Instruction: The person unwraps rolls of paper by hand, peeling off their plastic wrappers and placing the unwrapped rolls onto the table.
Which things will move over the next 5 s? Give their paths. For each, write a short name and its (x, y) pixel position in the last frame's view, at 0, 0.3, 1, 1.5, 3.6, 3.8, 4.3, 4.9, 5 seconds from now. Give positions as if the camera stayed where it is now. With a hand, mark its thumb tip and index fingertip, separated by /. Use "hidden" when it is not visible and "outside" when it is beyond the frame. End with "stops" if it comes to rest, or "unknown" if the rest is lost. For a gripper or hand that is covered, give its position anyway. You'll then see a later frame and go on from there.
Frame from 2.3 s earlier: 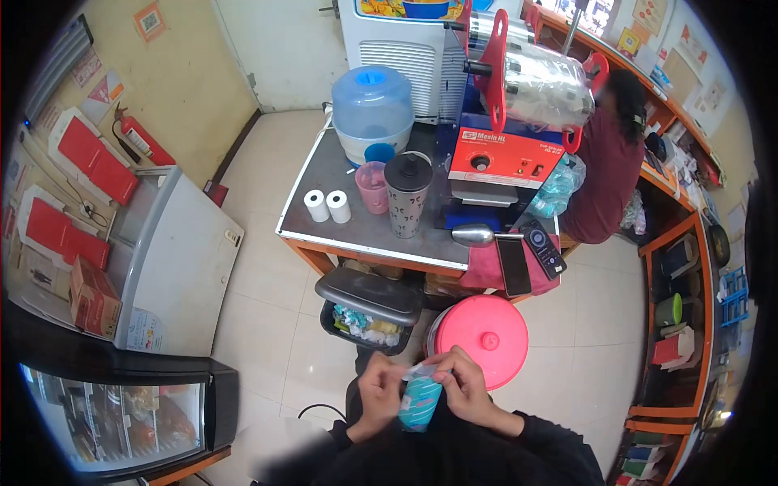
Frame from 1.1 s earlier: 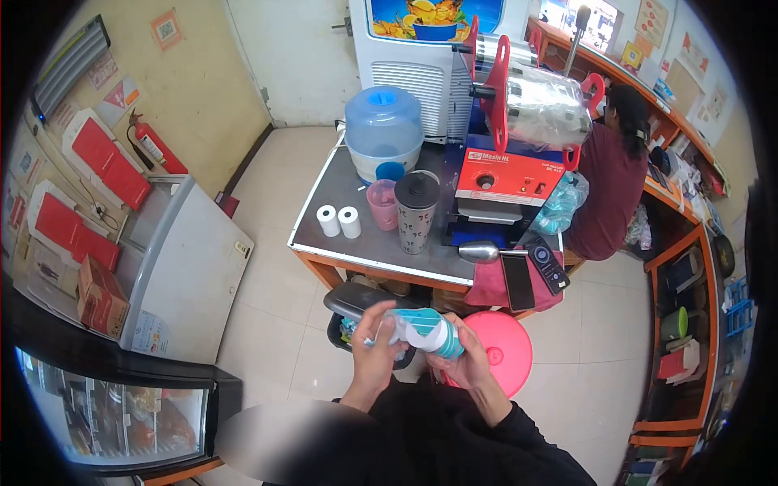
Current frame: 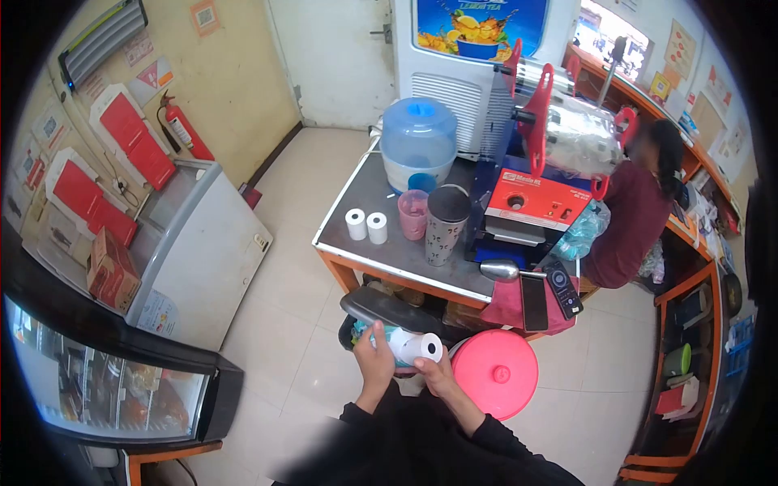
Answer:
white paper roll: (421, 349) (404, 341) (354, 294) (353, 282) (388, 243) stops
white paper roll: hidden hidden hidden hidden (628, 233) (579, 283) (466, 346) (440, 339) (435, 353)
teal plastic wrapper: (383, 338) (363, 331) (320, 315) (317, 311) hidden hidden hidden hidden hidden
teal plastic wrapper: hidden hidden hidden hidden (628, 233) (579, 283) (466, 346) (441, 336) (435, 352)
left hand: (378, 322)/(387, 331) (339, 313)/(355, 313) (345, 318)/(337, 298) (331, 305)/(324, 297) (414, 342)/(415, 347) (453, 312)/(462, 309) (440, 353)/(451, 332) (419, 347)/(425, 336) (420, 353)/(429, 347)
right hand: (415, 358)/(408, 338) (414, 334)/(400, 329) (350, 297)/(354, 287) (374, 270)/(372, 267) (640, 248)/(637, 234) (614, 277)/(585, 246) (487, 369)/(460, 305) (434, 359)/(435, 329) (438, 360)/(433, 338)

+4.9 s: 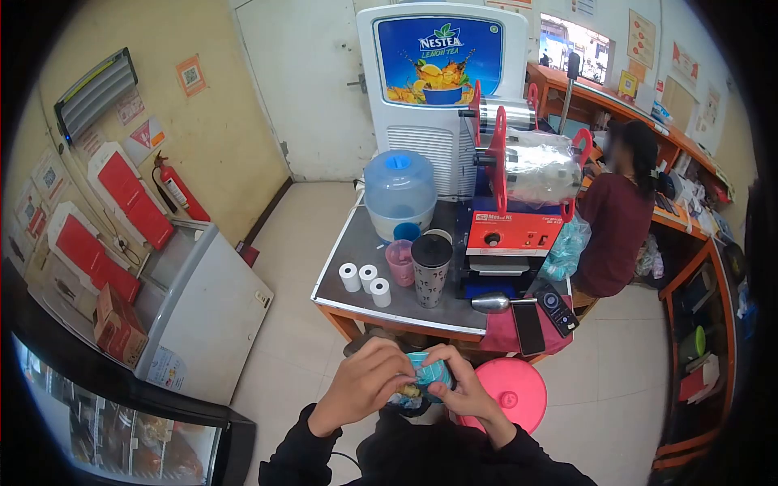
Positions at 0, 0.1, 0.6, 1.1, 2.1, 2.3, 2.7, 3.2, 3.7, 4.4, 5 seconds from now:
white paper roll: (428, 373) (424, 386) (429, 415) (433, 416) (451, 397) (438, 390) (437, 391) (420, 408) (408, 401) (394, 405) (400, 408)
teal plastic wrapper: (428, 371) (424, 385) (429, 413) (433, 412) (470, 374) (470, 368) (474, 370) (443, 399) (446, 403) (443, 423) (485, 363)
left hand: (409, 382)/(413, 371) (411, 387)/(417, 381) (423, 402)/(423, 396) (418, 391)/(413, 380) (441, 397)/(454, 384) (437, 397)/(444, 372) (438, 410)/(433, 370) (405, 402)/(419, 376) (397, 385)/(396, 390) (404, 393)/(387, 391) (395, 413)/(387, 395)
right hand: (425, 391)/(423, 365) (428, 391)/(422, 373) (434, 399)/(440, 394) (450, 388)/(454, 390) (482, 354)/(472, 346) (467, 371)/(455, 365) (463, 364)/(459, 354) (423, 413)/(423, 379) (422, 404)/(417, 387) (422, 403)/(420, 391) (463, 359)/(460, 352)

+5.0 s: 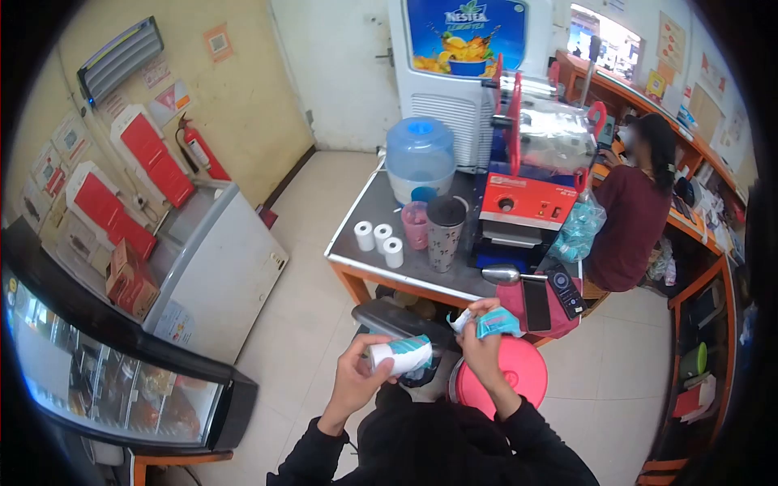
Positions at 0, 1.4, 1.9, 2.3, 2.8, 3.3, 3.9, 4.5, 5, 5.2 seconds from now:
white paper roll: (399, 356) (486, 395) (444, 398) (378, 383) (343, 336) (373, 247) stops
white paper roll: hidden hidden hidden hidden hidden hidden hidden (611, 204) (545, 329) (546, 342)
teal plastic wrapper: (490, 323) (549, 366) (462, 356) (434, 386) hidden hidden hidden hidden hidden hidden
teal plastic wrapper: hidden hidden hidden hidden hidden hidden hidden (611, 204) (545, 329) (546, 342)
left hand: (393, 362)/(388, 343) (505, 363)/(505, 379) (458, 377)/(455, 391) (372, 353)/(385, 364) (328, 327)/(336, 325) (381, 256)/(371, 238) (374, 270)/(362, 250) (410, 293)/(407, 282) (537, 327)/(553, 310) (532, 353)/(540, 340)
right hand: (468, 317)/(465, 309) (557, 354)/(541, 356) (476, 351)/(470, 342) (447, 365)/(439, 375) (421, 370)/(419, 367) (461, 368)/(461, 367) (585, 205)/(585, 202) (606, 211)/(619, 204) (527, 338)/(556, 307) (525, 349)/(557, 321)

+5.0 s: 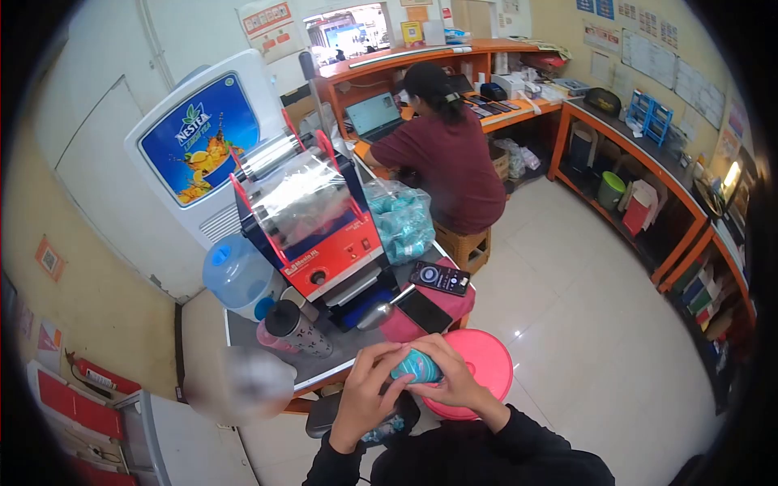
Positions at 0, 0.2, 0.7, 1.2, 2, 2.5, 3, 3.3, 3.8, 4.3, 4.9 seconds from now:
white paper roll: (416, 368) (428, 374) (468, 400) (492, 427) (495, 419) (482, 386) (442, 399) (441, 409) (405, 405) (367, 418) (342, 429)
teal plastic wrapper: (416, 368) (428, 374) (468, 400) (492, 427) (494, 417) (480, 375) (473, 377) (452, 378) (422, 394) (369, 415) (350, 410)
left hand: (406, 374)/(406, 354) (422, 394)/(416, 383) (460, 402)/(461, 395) (477, 418)/(472, 407) (488, 407)/(476, 401) (474, 383)/(453, 358) (451, 398)/(420, 376) (432, 425)/(437, 380) (377, 385)/(391, 382) (344, 393)/(354, 400) (327, 398)/(349, 409)
right hand: (410, 383)/(410, 343) (420, 387)/(421, 353) (456, 409)/(454, 388) (499, 416)/(481, 407) (501, 393)/(487, 392) (516, 372)/(504, 365) (471, 375)/(465, 371) (473, 362)/(473, 349) (416, 393)/(410, 375) (368, 425)/(353, 408) (339, 393)/(333, 406)

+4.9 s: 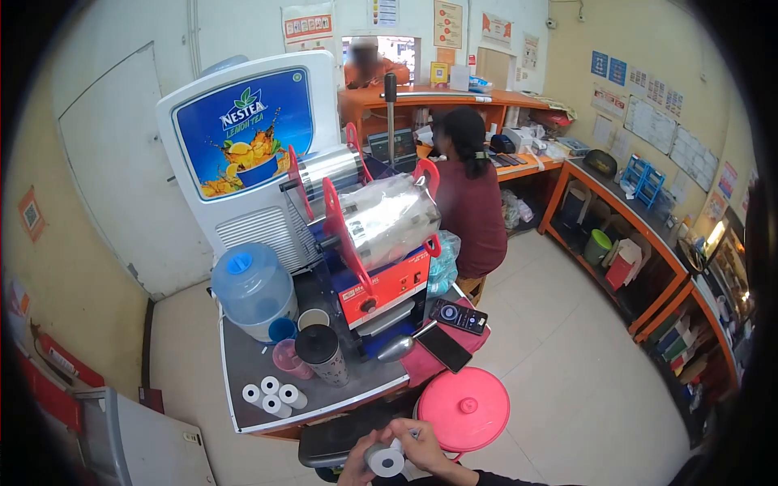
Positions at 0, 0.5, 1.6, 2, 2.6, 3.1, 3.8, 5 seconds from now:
white paper roll: (385, 459) (522, 428) (637, 243) (622, 207) (576, 159) (560, 133) (544, 131) hidden
teal plastic wrapper: (405, 440) (525, 423) (642, 242) (628, 209) (581, 161) (561, 133) (544, 132) hidden
plastic bag with red food box and receipt: hidden hidden hidden hidden (527, 134) (527, 134) (523, 135) (461, 73)
left hand: (361, 429)/(382, 439) (536, 439)/(513, 403) (642, 251)/(634, 239) (626, 210)/(621, 204) (576, 161)/(570, 163) (565, 138)/(556, 137) (547, 131)/(540, 131) (438, 155)/(434, 156)
right hand: (393, 423)/(384, 437) (541, 406)/(536, 412) (642, 240)/(642, 237) (628, 208)/(628, 210) (581, 158)/(577, 153) (568, 130)/(559, 130) (529, 126)/(526, 128) (461, 46)/(462, 50)

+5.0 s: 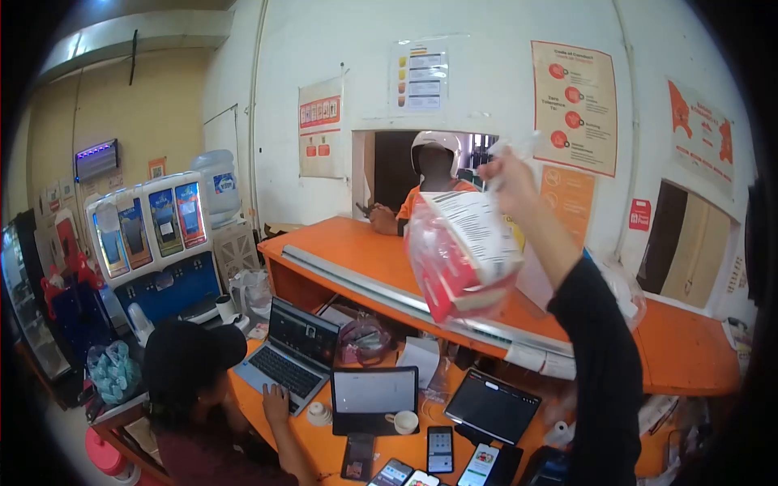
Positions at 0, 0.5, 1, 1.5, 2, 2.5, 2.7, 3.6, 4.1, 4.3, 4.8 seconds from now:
white paper roll: hidden hidden (427, 458) outside hidden hidden hidden hidden hidden hidden hidden
teal plastic wrapper: hidden hidden (436, 456) outside hidden hidden hidden hidden hidden hidden hidden
plastic bag with red food box and receipt: (463, 253) (444, 245) (452, 249) (452, 249) (452, 249) hidden hidden hidden hidden hidden hidden
left hand: (294, 395)/(290, 390) (282, 394)/(281, 393) (438, 464)/(412, 447) outside unknown
right hand: (502, 149)/(492, 165) (476, 188)/(468, 190) (485, 419)/(472, 369) outside unknown

